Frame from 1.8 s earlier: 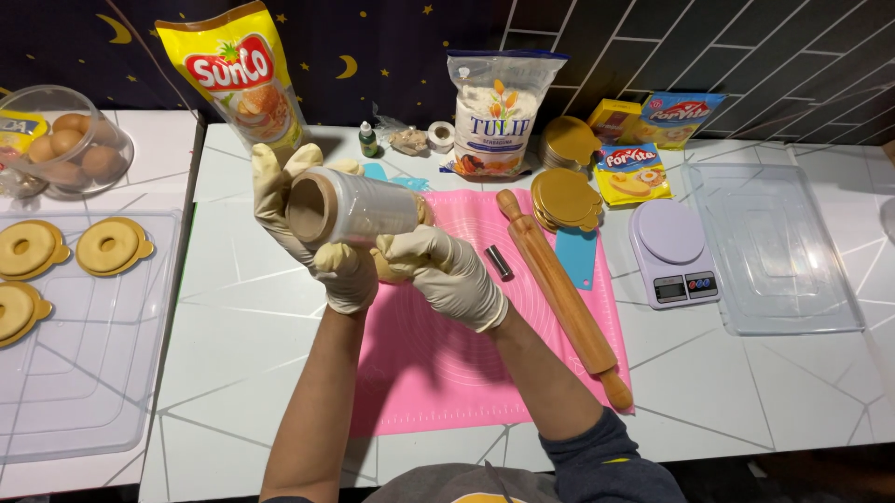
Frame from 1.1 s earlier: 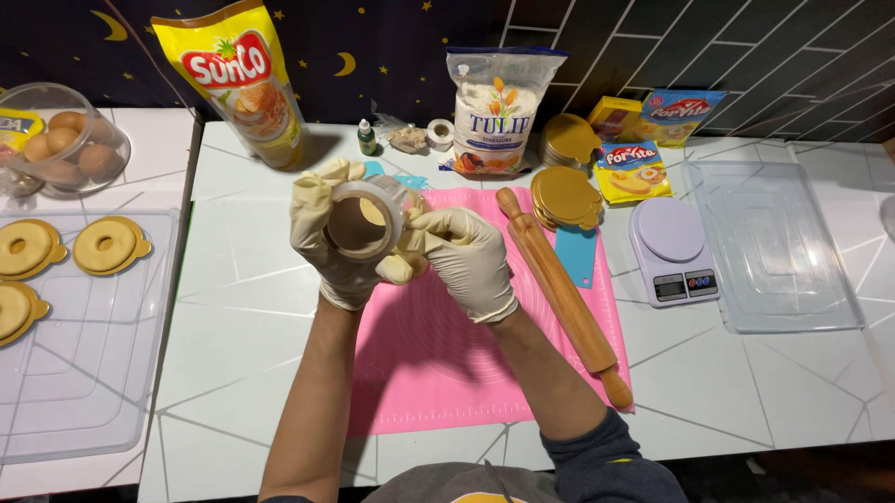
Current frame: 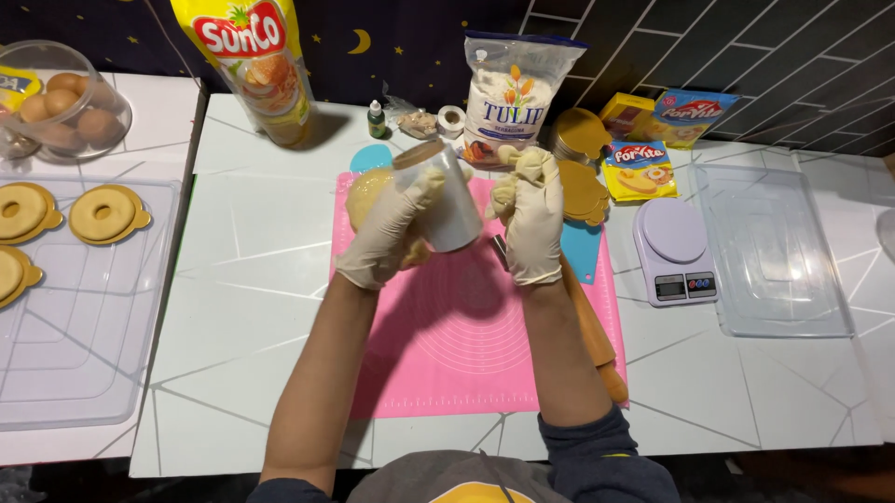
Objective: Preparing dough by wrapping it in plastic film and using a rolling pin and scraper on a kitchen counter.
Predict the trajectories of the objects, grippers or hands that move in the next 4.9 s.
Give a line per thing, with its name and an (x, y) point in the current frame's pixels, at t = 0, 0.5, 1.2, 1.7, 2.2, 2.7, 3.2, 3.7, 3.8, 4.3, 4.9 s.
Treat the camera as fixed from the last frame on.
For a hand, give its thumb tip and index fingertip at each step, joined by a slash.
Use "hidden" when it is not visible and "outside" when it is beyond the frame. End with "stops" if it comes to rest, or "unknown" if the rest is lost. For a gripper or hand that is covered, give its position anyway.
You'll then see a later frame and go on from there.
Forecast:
roll of plastic film: (436, 197) (354, 182) (320, 198) (324, 202) (315, 200) (324, 202) (320, 207) (308, 210) (302, 208) (292, 206) (296, 193)
left hand: (448, 173)/(446, 159) (350, 146)/(357, 146) (367, 165)/(333, 171) (355, 177)/(306, 170) (348, 186)/(287, 179) (353, 187)/(289, 182) (330, 168)/(284, 186) (342, 183)/(291, 196) (337, 180)/(284, 193) (328, 175)/(269, 190) (337, 188)/(280, 168)
right hand: (505, 174)/(519, 161) (472, 172)/(480, 165) (453, 171)/(452, 172) (462, 172)/(466, 178) (442, 189)/(453, 182) (460, 188)/(474, 175) (370, 194)/(364, 165) (335, 198)/(336, 160) (331, 191)/(334, 168) (331, 186)/(334, 192) (340, 188)/(348, 191)

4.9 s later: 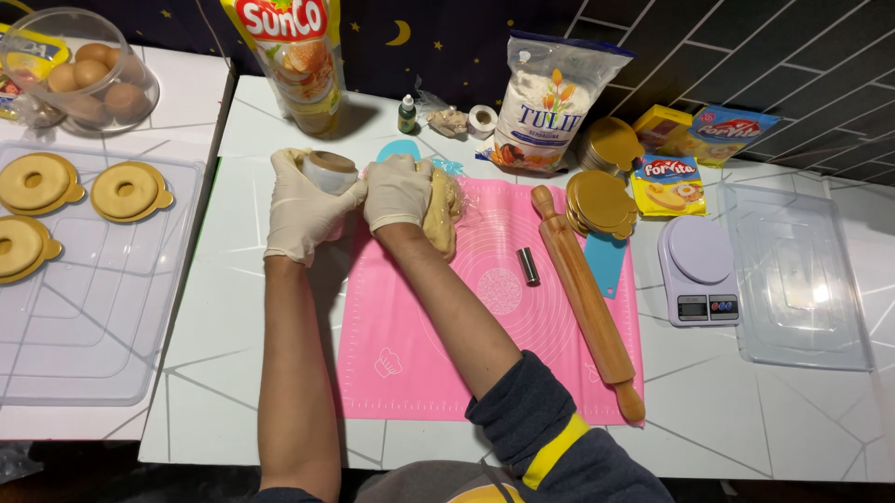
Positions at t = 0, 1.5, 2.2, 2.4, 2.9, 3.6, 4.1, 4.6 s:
roll of plastic film: (327, 186) (319, 161) (200, 213) (193, 214) (242, 193) (250, 198) (314, 193) (416, 212)
left hand: (370, 184)/(313, 159) (369, 151)/(277, 109) (281, 196)/(85, 131) (285, 195)/(80, 133) (306, 175)/(150, 108) (314, 180)/(162, 109) (347, 160)/(273, 103) (390, 145)/(402, 123)
right hand: (367, 182)/(374, 186) (360, 175)/(364, 172) (327, 179)/(353, 150) (366, 125)/(372, 111) (354, 218)/(372, 211) (357, 216)/(372, 205) (435, 152)/(400, 148) (464, 216)/(479, 175)

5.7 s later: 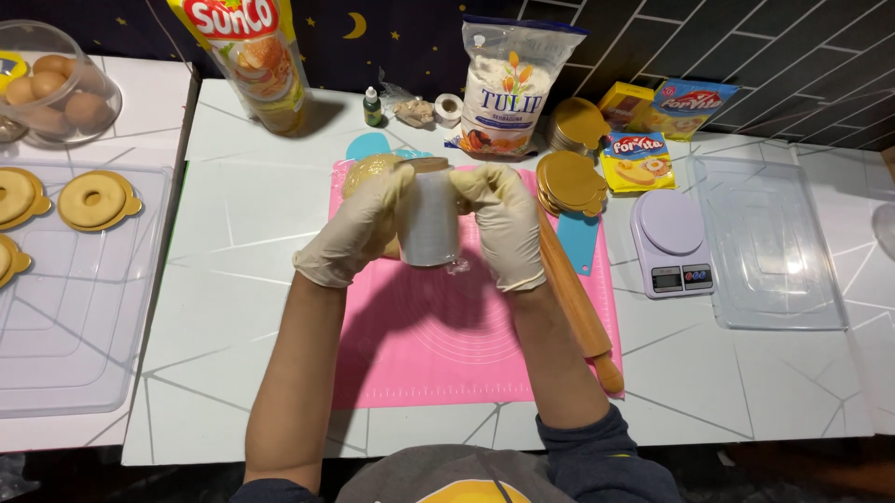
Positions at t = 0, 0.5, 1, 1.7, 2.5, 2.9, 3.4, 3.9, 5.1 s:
roll of plastic film: (427, 212) (371, 189) (350, 196) (331, 240) (320, 230) (323, 226) (315, 230) (316, 232) (304, 225)
left hand: (431, 160)/(445, 158) (421, 178)/(392, 150) (356, 168)/(368, 169) (349, 212)/(322, 217) (350, 220)/(279, 203) (350, 218)/(278, 200) (332, 206)/(288, 208) (325, 205)/(289, 208) (307, 178)/(291, 196)
right hand: (454, 176)/(461, 181) (475, 165)/(464, 170) (471, 134)/(464, 139) (448, 179)/(455, 186) (433, 189)/(441, 182) (476, 149)/(477, 148) (436, 202)/(444, 180) (448, 181)/(428, 180) (308, 210)/(319, 191)

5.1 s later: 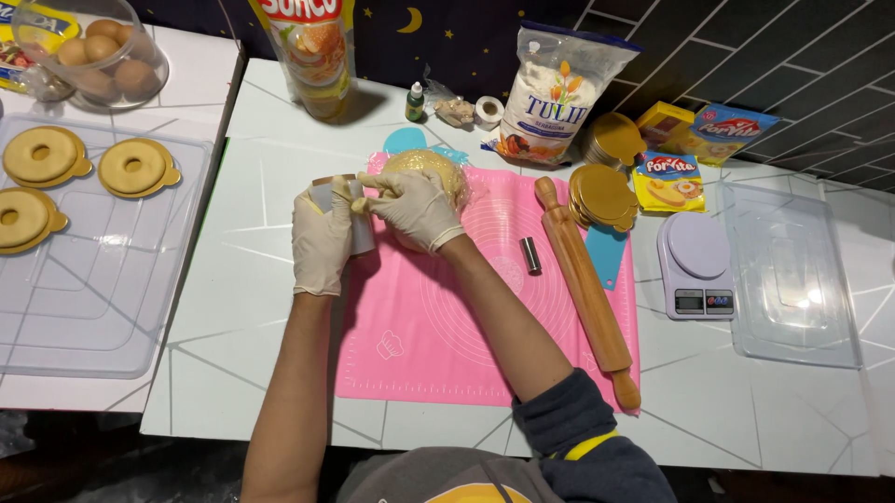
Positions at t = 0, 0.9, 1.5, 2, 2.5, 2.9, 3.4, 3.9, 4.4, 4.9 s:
roll of plastic film: (343, 215) (325, 209) (335, 195) (303, 231) (260, 124) (273, 123) (281, 133) stops
left hand: (355, 168)/(332, 184) (364, 191)/(301, 179) (374, 199)/(303, 168) (360, 223)/(266, 196) (300, 113)/(211, 96) (318, 119)/(232, 97) (372, 217)/(362, 215) (374, 227)/(367, 222) (351, 221)/(348, 209) (387, 201)/(369, 179)
right hand: (348, 200)/(359, 182) (364, 195)/(369, 200) (364, 193)/(369, 192) (372, 190)/(364, 150) (358, 185)/(356, 177) (357, 198)/(360, 180) (361, 199)/(366, 184) (356, 207)/(358, 181) (450, 156)/(445, 139) (426, 229)/(457, 186)

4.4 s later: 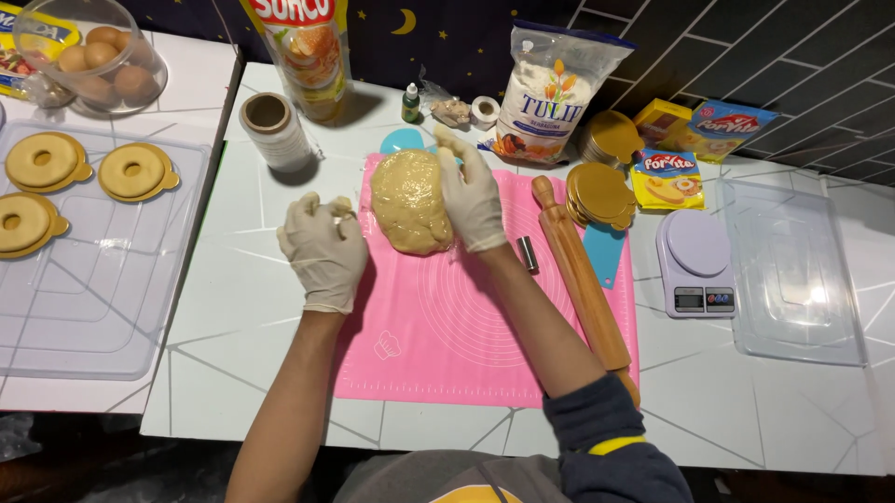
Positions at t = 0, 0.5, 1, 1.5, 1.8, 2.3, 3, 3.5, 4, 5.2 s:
wooden rolling pin: (585, 288) (585, 288) (585, 288) (585, 288) (585, 288) (585, 288) (585, 288) (561, 271) (364, 267) (302, 245)
blue plastic dough scraper: (604, 256) (604, 256) (604, 256) (604, 256) (604, 256) (604, 256) (604, 256) (604, 256) (604, 256) (640, 303)
left hand: (346, 221)/(343, 208) (381, 200)/(363, 178) (376, 150)/(386, 161) (377, 198)/(374, 190) (418, 226)/(384, 195) (373, 220)/(354, 197) (362, 191)/(363, 163) (413, 231)/(429, 215) (410, 237)/(377, 231) (388, 238)/(331, 197)
right hand: (442, 154)/(437, 137) (420, 227)/(451, 185) (489, 169)/(486, 150) (451, 235)/(457, 221) (440, 254)/(449, 236) (448, 247)/(451, 237) (558, 280)/(595, 252) (547, 276)/(554, 261) (468, 289)/(456, 270) (654, 270)/(661, 279)

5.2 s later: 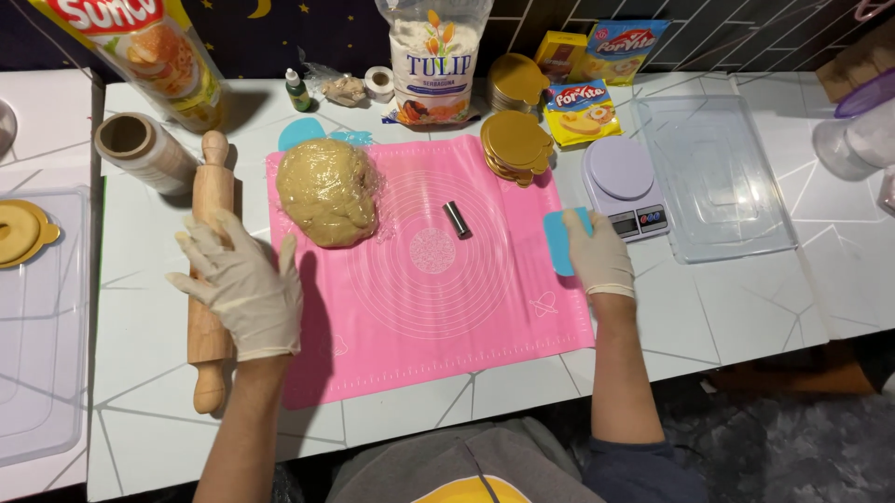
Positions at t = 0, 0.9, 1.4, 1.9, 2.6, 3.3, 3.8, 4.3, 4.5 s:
blue plastic dough scraper: (568, 242) (571, 227) (493, 224) (514, 211) (526, 211) (503, 219) stops
left hand: (297, 236)/(218, 207) (317, 255)/(266, 245) (309, 235)/(268, 245) (299, 223)/(273, 221) (411, 246)/(403, 226) (434, 292)/(458, 283) (346, 258)/(312, 220) (350, 229)/(322, 236) (329, 212)/(312, 228)
right hand: (570, 206)/(585, 213) (557, 196)/(576, 211) (493, 193)/(495, 213) (515, 184)/(518, 195) (532, 185)/(529, 197) (501, 199)/(511, 177) (368, 235)/(377, 213) (379, 212)/(379, 193) (381, 202)/(383, 183)

